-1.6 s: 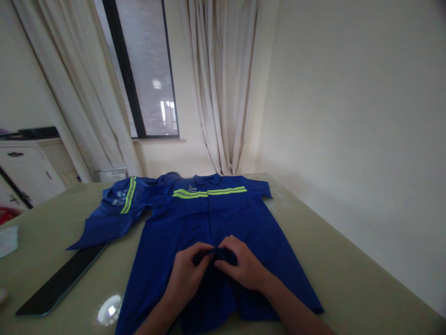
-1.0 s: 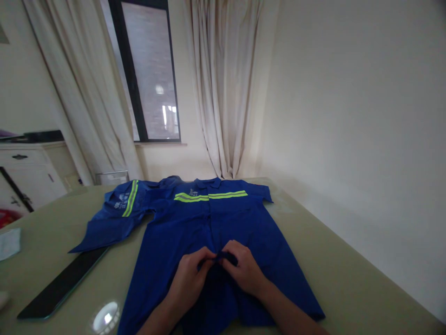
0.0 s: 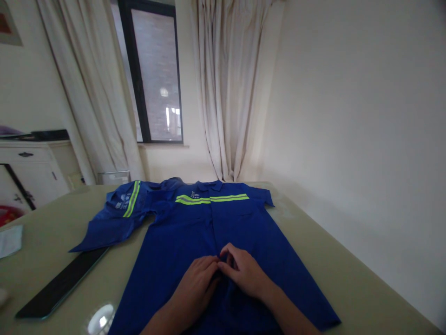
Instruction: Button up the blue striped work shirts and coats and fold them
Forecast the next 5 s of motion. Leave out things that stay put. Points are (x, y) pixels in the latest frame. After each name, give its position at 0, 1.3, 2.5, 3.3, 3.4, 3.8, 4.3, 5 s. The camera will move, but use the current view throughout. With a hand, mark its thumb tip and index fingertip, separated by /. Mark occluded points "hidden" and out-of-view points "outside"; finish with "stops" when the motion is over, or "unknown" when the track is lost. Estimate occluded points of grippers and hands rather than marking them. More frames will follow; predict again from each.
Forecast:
left hand: (217, 278)/(226, 269) (214, 277)/(231, 269) (207, 244)/(212, 241) (209, 243)/(215, 244) (209, 244)/(215, 245) (209, 243)/(213, 245) (209, 242)/(212, 244) (202, 280)/(219, 278)
right hand: (218, 266)/(220, 258) (234, 256)/(227, 258) (215, 241)/(214, 243) (216, 241)/(214, 245) (216, 241)/(214, 246) (214, 243)/(212, 246) (213, 245)/(212, 248) (223, 253)/(215, 238)

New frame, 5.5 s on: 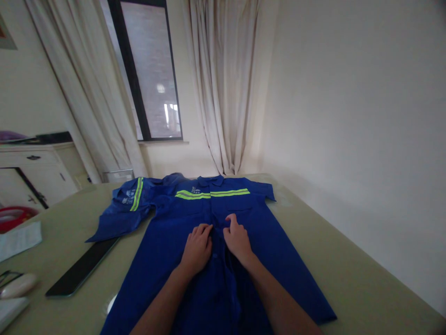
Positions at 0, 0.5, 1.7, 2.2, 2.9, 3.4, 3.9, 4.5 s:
blue work shirt with reflective stripes: (216, 237) (217, 238) (218, 240) (219, 249) (220, 246) (218, 249) stops
left hand: (208, 237)/(215, 227) (214, 225)/(215, 225) (223, 236)/(224, 226) (226, 256)/(226, 242) (211, 223)/(216, 218) (210, 221)/(216, 218) (214, 217)/(215, 217) (214, 217)/(215, 220)
right hand: (228, 229)/(226, 220) (223, 226)/(221, 227) (230, 223)/(224, 215) (222, 223)/(216, 216) (221, 222)/(219, 223) (221, 223)/(217, 221) stops

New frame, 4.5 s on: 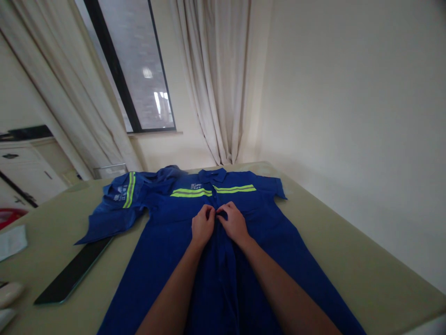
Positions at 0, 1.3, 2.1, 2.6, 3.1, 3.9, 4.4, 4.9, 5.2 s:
blue work shirt with reflective stripes: (219, 242) (221, 241) (218, 248) (218, 250) (218, 252) (222, 255) (218, 255) stops
left hand: (213, 209)/(215, 212) (212, 211)/(218, 209) (216, 224)/(216, 223) (213, 216)/(213, 222) (212, 215)/(215, 216) (224, 236)/(223, 221) (211, 213)/(212, 216) (210, 213)/(212, 213) (209, 211)/(211, 211)
right hand: (219, 215)/(217, 212) (219, 211)/(220, 214) (224, 220)/(217, 211) (218, 219)/(218, 222) (218, 215)/(218, 219) (223, 214)/(223, 214) (219, 216)/(217, 214) (216, 214)/(215, 217) (215, 213)/(213, 214)

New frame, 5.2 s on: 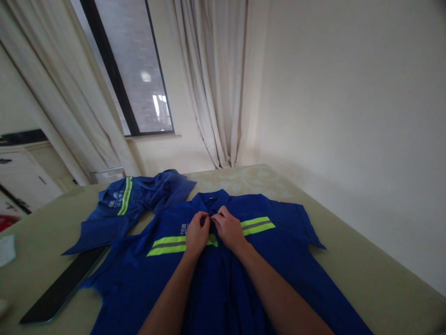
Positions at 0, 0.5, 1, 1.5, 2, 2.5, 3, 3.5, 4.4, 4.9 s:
left hand: (207, 217)/(210, 217) (209, 217)/(213, 218) (208, 216)/(211, 217) (209, 217)/(212, 218) (209, 216)/(210, 218) (210, 217)/(211, 218) (209, 218)/(211, 220) (210, 217)/(212, 216) (210, 218)/(213, 220) (216, 223)/(218, 218)
right hand: (214, 218)/(212, 220) (215, 218)/(213, 220) (213, 218)/(211, 221) (214, 217)/(212, 219) (212, 218)/(211, 220) (213, 217)/(212, 219) (213, 217)/(213, 220) (213, 218)/(212, 219) (214, 218)/(214, 221) (231, 204)/(228, 205)

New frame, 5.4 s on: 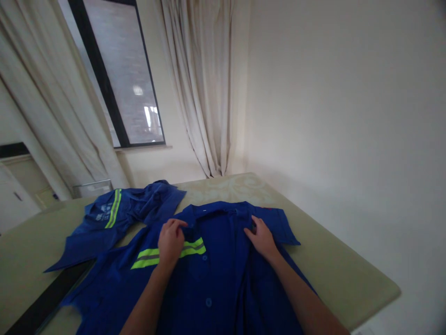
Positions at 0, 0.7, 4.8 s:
blue work shirt with reflective stripes: (213, 274) (203, 278) hidden
left hand: (184, 231)/(193, 229) (192, 260)/(200, 261) unknown
right hand: (248, 224)/(248, 214) (257, 227)/(254, 227) unknown

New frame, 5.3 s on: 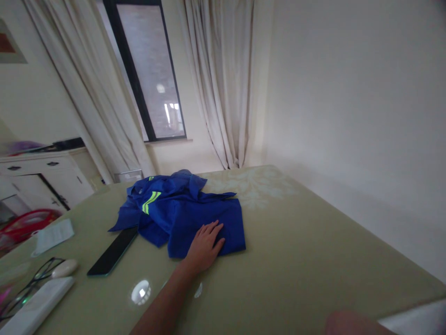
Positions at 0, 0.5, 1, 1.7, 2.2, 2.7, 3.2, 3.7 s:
blue work shirt with reflective stripes: (192, 214) (193, 216) (237, 238) (249, 240) (252, 255) (238, 248) (224, 237) (219, 239)
left hand: (223, 239)/(224, 225) (216, 238)/(222, 231) (231, 293)/(253, 284) (200, 226)/(197, 217) (160, 214)/(155, 208) (220, 236)/(220, 221) (198, 201)/(197, 201) (186, 206)/(179, 209)

